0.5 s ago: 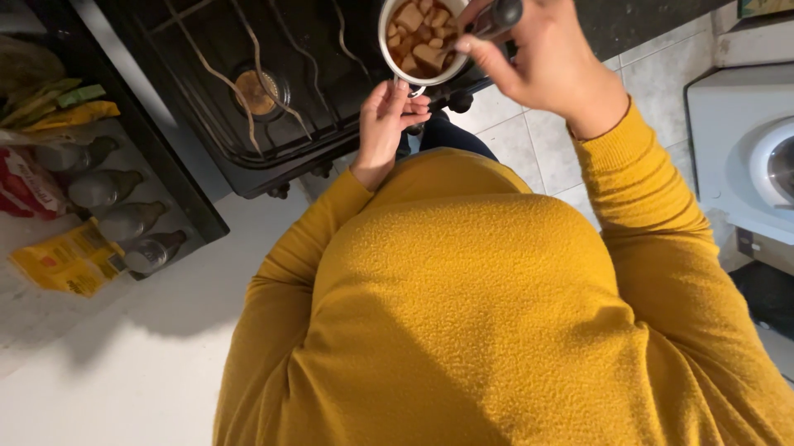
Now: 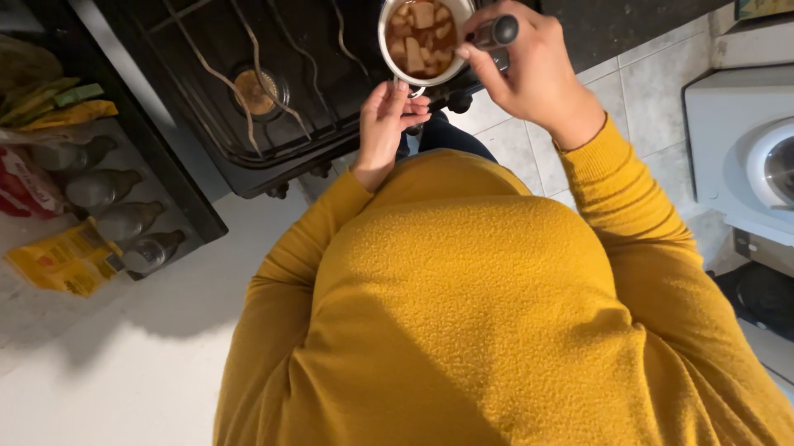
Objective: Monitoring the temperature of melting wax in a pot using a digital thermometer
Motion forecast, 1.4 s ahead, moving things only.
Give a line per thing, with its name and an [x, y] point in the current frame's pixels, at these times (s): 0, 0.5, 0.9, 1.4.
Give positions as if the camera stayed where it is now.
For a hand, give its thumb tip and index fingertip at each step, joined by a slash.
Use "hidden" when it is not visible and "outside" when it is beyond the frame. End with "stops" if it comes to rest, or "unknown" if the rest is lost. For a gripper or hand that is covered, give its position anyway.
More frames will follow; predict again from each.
black digital probe thermometer: [491, 33] [511, 30] [502, 36] [516, 9]
right hand: [461, 45]/[472, 34] [480, 34]/[485, 23] [475, 46]/[480, 31] [470, 17]/outside

